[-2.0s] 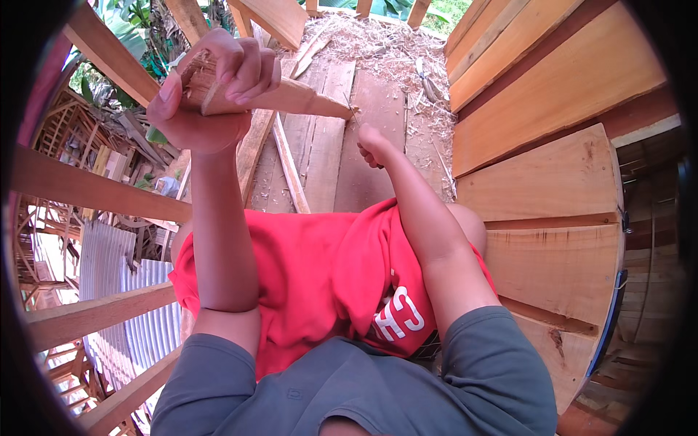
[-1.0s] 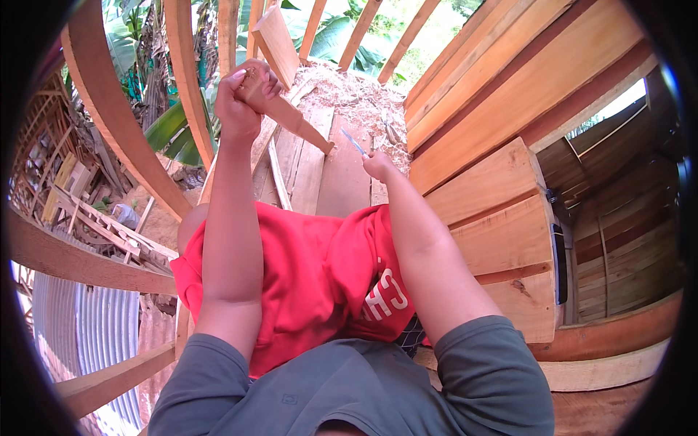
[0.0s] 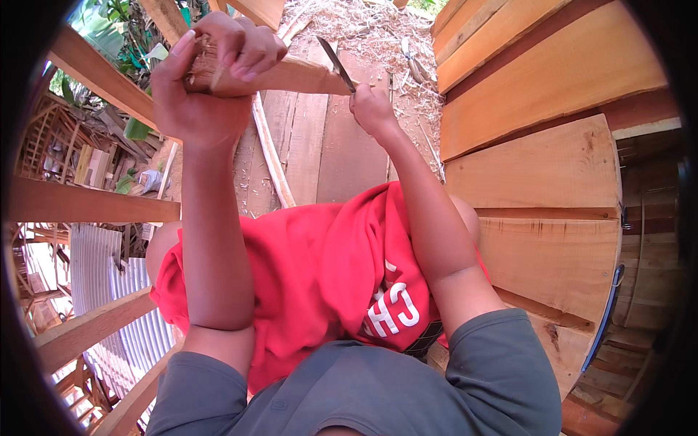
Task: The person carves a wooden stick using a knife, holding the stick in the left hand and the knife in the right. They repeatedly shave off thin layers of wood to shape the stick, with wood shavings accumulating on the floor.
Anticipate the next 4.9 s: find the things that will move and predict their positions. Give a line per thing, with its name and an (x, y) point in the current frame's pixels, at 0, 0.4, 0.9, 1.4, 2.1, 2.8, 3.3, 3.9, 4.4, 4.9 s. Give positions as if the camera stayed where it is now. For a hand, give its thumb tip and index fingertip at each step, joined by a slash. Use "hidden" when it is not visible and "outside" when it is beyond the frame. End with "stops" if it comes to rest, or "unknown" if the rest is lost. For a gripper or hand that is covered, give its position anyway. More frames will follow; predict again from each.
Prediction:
tapered wooden stick: (292, 75) (298, 68) (303, 69) (298, 70) (304, 63) (282, 73) (287, 72) (275, 69) stops
long knife with dark handle: (341, 71) (341, 60) (350, 65) (334, 65) (364, 70) (313, 68) (332, 65) (354, 71) (330, 62) (336, 66)
left hand: (183, 48)/(216, 65) (178, 47)/(204, 68) (175, 51)/(201, 70) (163, 61)/(186, 92) (177, 63)/(199, 104) (156, 78)/(181, 106) (159, 72)/(188, 103) (169, 67)/(196, 100) (168, 68)/(195, 100) (163, 66)/(192, 98)
right hand: (360, 86)/(351, 104) (343, 85)/(343, 107) (351, 86)/(351, 102) (349, 88)/(349, 106) (367, 93)/(369, 114) (331, 94)/(335, 112) (344, 88)/(352, 113) (365, 103)/(368, 119) (347, 93)/(348, 112) (352, 96)/(354, 115)

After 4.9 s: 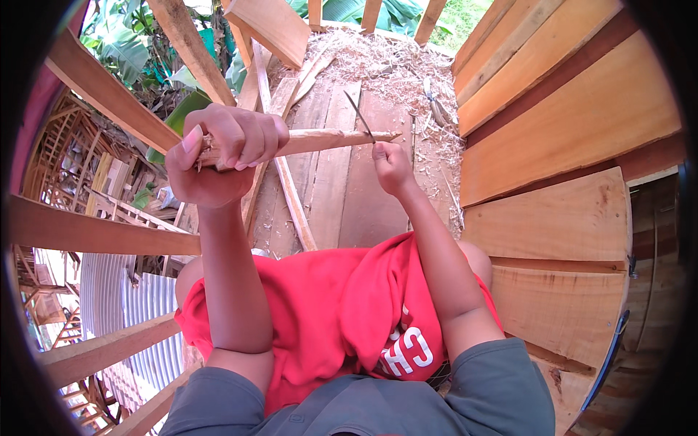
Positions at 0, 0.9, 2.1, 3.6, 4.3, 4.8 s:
tapered wooden stick: (308, 141) (351, 129) (305, 111) (319, 133) (319, 129) (313, 120)
long knife with dark handle: (363, 120) (456, 129) (432, 147) stops
smaller carving knife: (434, 106) (434, 106) (439, 100) (351, 115) (368, 126) (372, 119)
left hand: (190, 134)/(221, 163) (277, 133)/(313, 161) (223, 130)/(275, 156) (179, 135)/(225, 166) (170, 136)/(214, 156) (161, 116)/(216, 126)
right hand: (376, 142)/(377, 160) (447, 139)/(431, 144) (450, 116)/(458, 112) (367, 139)/(370, 148) (373, 135)/(370, 155) (380, 133)/(385, 154)

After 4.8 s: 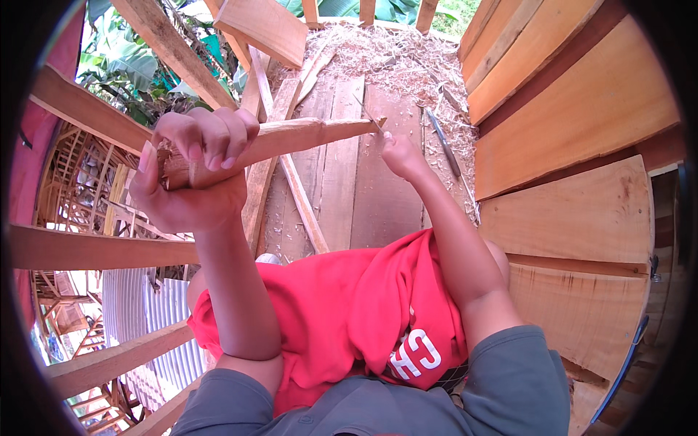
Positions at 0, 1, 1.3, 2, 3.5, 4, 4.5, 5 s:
tapered wooden stick: (286, 136) (287, 169) (289, 169) (287, 163) (258, 153) (267, 191) (228, 192) (154, 214)
long knife with dark handle: (443, 141) (443, 141) (443, 141) (443, 141) (427, 130) (394, 144) (405, 181) (410, 182)
smaller carving knife: (371, 118) (333, 135) (337, 134) (389, 138) (458, 137) stops
left hand: (137, 156)/(188, 157) (168, 221)/(214, 238) (167, 223)/(213, 241) (166, 198)/(210, 226) (137, 172)/(184, 181) (121, 189)/(176, 207) (65, 257)/(104, 252) (49, 289)/(71, 278)
right hand: (382, 131)/(390, 153) (373, 147)/(384, 164) (373, 146)/(382, 163) (402, 145)/(410, 153) (434, 155)/(434, 160) (403, 142)/(404, 159) (425, 178)/(420, 171) (417, 178)/(410, 166)

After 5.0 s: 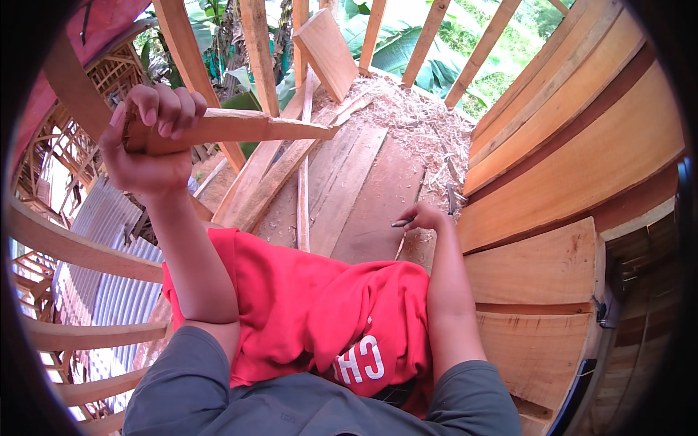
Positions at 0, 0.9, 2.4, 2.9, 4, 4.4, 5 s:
tapered wooden stick: (242, 125) (197, 131) hidden (156, 378) (278, 146) (269, 142) (308, 134)
long knife with dark handle: (400, 223) (354, 224) (582, 266) (550, 5) (472, 104) (410, 171) (360, 157)
right hand: (406, 225)/(404, 214) (382, 219)/(378, 214) (569, 278)/(579, 278) outside/(508, 11) (460, 119)/(454, 124) (416, 191)/(413, 194) (368, 190)/(367, 197)

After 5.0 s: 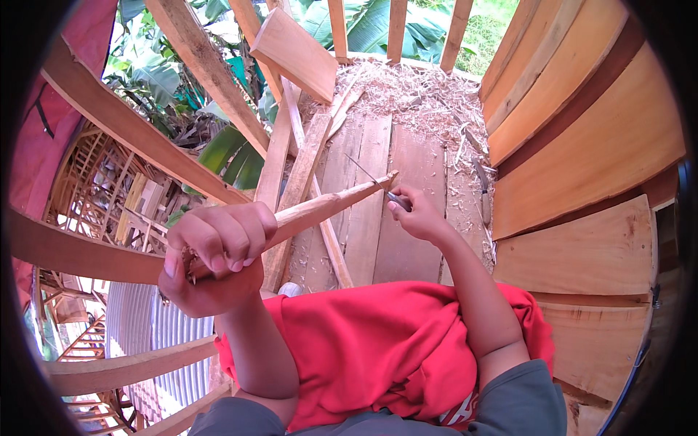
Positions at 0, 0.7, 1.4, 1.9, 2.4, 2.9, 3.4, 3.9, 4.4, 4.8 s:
tapered wooden stick: (305, 214) (316, 213) (302, 219) (286, 217) (283, 217) (297, 242) (296, 251) (289, 236) (285, 231) (295, 220)
long knife with dark handle: (376, 182) (370, 175) (376, 170) (343, 175) (357, 182) (340, 184) (363, 180) (370, 174) (340, 185) (382, 174)
left hand: (163, 260)/(216, 267) (185, 270)/(225, 281) (181, 276)/(228, 284) (173, 263)/(217, 275) (164, 250)/(203, 262) (189, 290)/(245, 296) (188, 288)/(246, 298) (183, 270)/(230, 284) (179, 268)/(228, 284) (173, 253)/(214, 263)
right hand: (393, 201)/(393, 206) (398, 177)/(402, 198) (401, 175)/(405, 193) (383, 179)/(388, 199) (386, 181)/(391, 202) (378, 183)/(388, 203) (394, 181)/(404, 197) (397, 173)/(403, 189) (376, 183)/(384, 204) (401, 174)/(403, 192)

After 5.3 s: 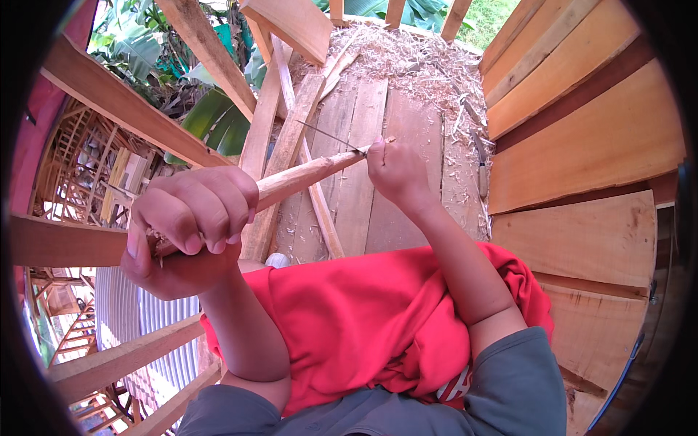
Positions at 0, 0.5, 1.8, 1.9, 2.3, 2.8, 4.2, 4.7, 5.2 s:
tapered wooden stick: (289, 182) (290, 180) (298, 177) (298, 177) (302, 174) (298, 169) (300, 172) (288, 175) (238, 170)
long knife with dark handle: (338, 140) (357, 139) (364, 140) (381, 136) (378, 136) (379, 127) (396, 126) (434, 94) (415, 114)
left hand: (132, 231)/(186, 247) (143, 239)/(195, 257) (146, 231)/(200, 260) (151, 226)/(204, 255) (149, 225)/(203, 255) (157, 217)/(212, 243) (147, 222)/(193, 255) (141, 227)/(189, 247) (107, 259)/(165, 249)
right hand: (376, 142)/(382, 165) (391, 139)/(398, 159) (392, 139)/(396, 159) (401, 142)/(403, 162) (402, 137)/(410, 156) (402, 129)/(415, 141) (399, 130)/(405, 155) (438, 113)/(439, 126) (435, 128)/(432, 120)

